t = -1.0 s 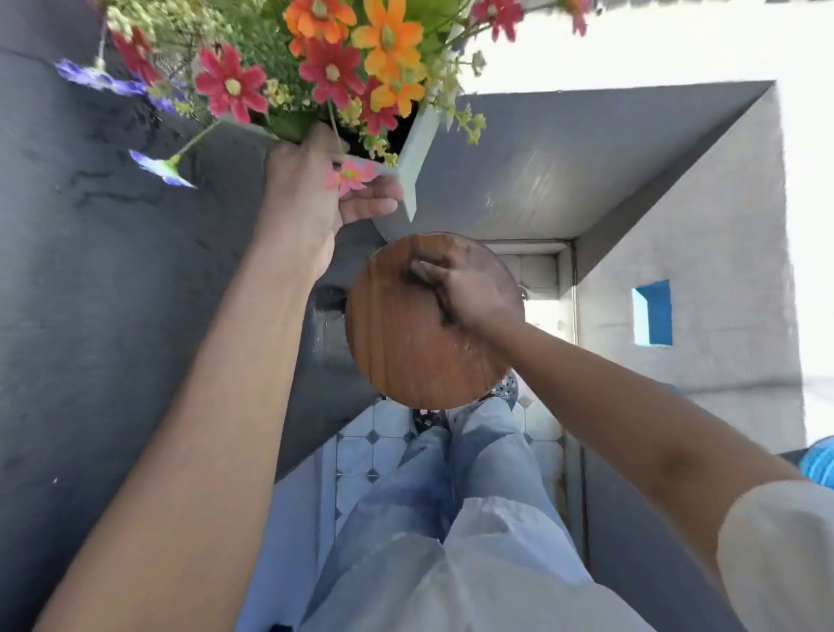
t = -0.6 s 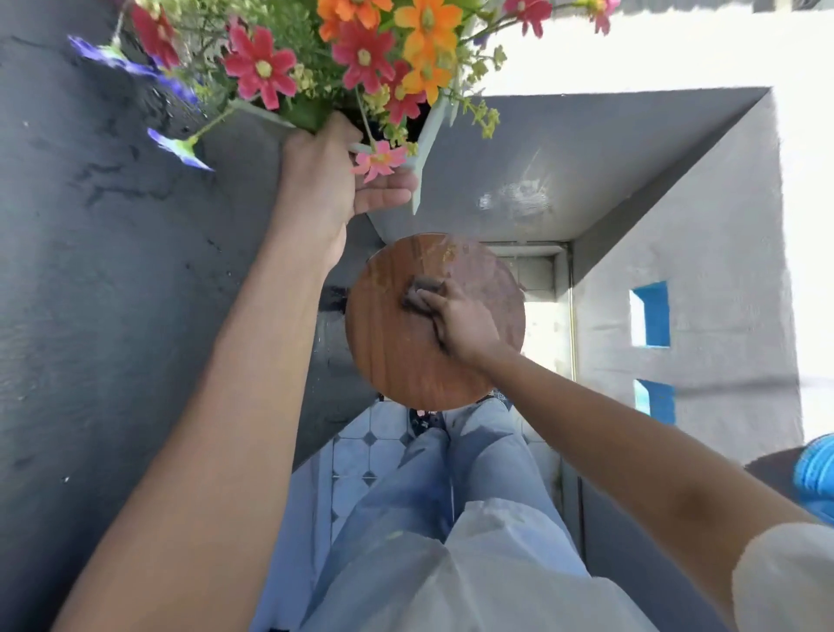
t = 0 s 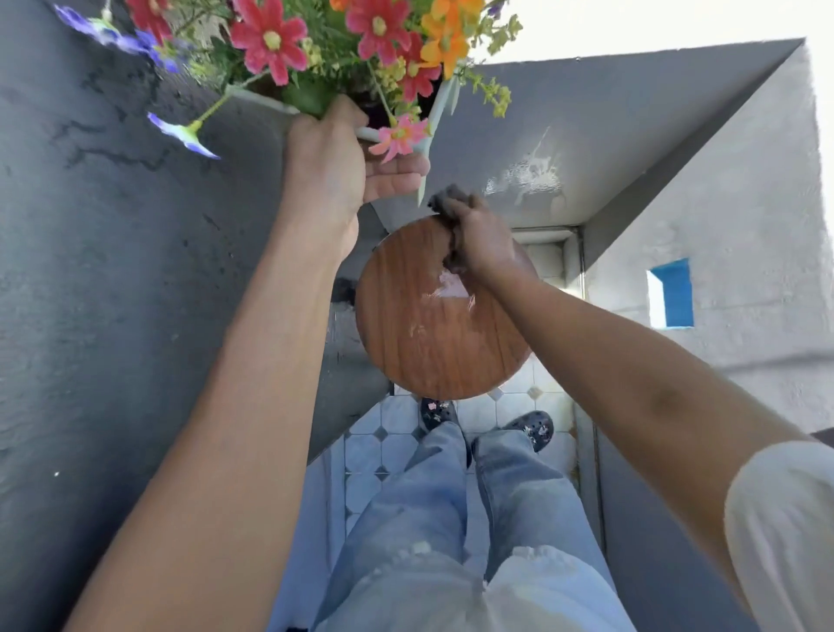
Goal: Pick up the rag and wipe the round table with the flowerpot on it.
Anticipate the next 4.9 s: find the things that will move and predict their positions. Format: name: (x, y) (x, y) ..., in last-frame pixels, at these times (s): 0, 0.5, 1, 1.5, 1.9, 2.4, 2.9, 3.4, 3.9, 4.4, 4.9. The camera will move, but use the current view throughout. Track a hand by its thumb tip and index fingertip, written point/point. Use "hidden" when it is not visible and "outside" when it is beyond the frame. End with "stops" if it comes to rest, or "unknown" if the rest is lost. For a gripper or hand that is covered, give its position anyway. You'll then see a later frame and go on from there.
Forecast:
white flowerpot with colorful flowers: (354, 55) (367, 72) (379, 70) (376, 65) (361, 54) (351, 49) (342, 42) (347, 44) (360, 61) (392, 123) (408, 218)
dark brown rag: (451, 224) (394, 358) (436, 312) (543, 311) (412, 380) (485, 269) (466, 225) (370, 297) (384, 366) (435, 383) (489, 362)
left hand: (353, 122)/(397, 141) (377, 142)/(421, 162) (395, 153)/(438, 171) (391, 141)/(441, 156) (383, 130)/(432, 147) (375, 126)/(421, 139) (355, 111)/(403, 126) (348, 102)/(390, 119) (356, 132)/(395, 146) (392, 210)/(426, 223) (422, 309)/(433, 315)
right hand: (456, 274)/(438, 212) (407, 385)/(394, 341) (442, 327)/(433, 301) (552, 320)/(543, 303) (439, 394)/(409, 372) (496, 291)/(482, 265) (464, 275)/(453, 220) (404, 326)/(364, 289) (411, 376)/(382, 357) (454, 398)/(430, 379) (504, 374)/(483, 353)

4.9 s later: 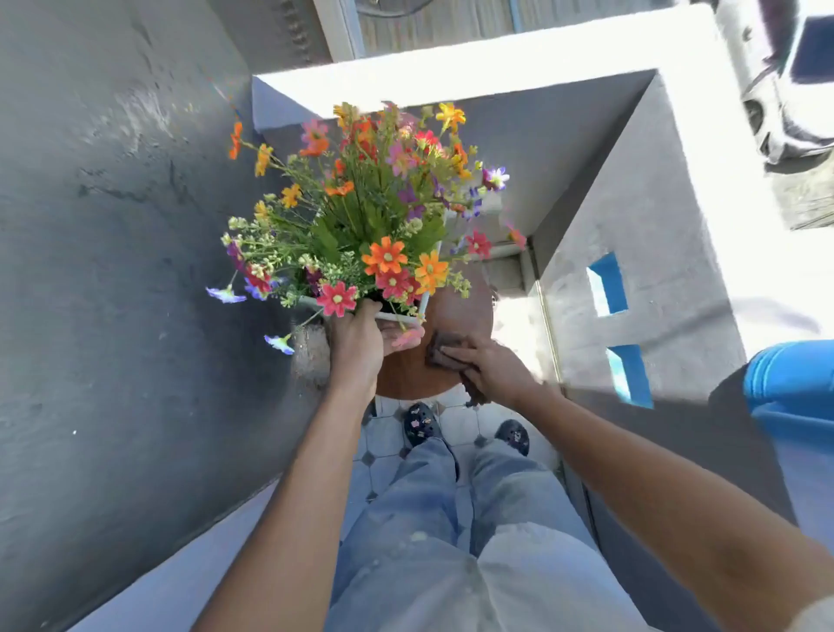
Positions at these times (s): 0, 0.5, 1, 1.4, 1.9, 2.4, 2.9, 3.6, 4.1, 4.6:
white flowerpot with colorful flowers: (367, 241) (385, 283) (373, 279) (348, 271) (348, 271) (348, 271) (348, 271) hidden hidden hidden
dark brown rag: (451, 357) (523, 395) (633, 429) outside outside outside (578, 396) (542, 390) (513, 366) (509, 376)
blue watering can: (795, 391) (795, 391) (795, 391) (795, 391) outside (788, 389) (538, 361) (514, 368) stops
left hand: (377, 306)/(389, 313) (431, 357)/(445, 353) (473, 358)/(485, 371) outside outside outside (544, 348)/(534, 360) (509, 358)/(496, 363) (488, 341)/(487, 354) (501, 349)/(503, 358)
right hand: (465, 366)/(444, 350) (529, 394)/(523, 377) (641, 418)/(635, 409) outside outside outside (588, 382)/(577, 394) (552, 368)/(542, 378) (517, 377)/(516, 357) (517, 373)/(501, 366)

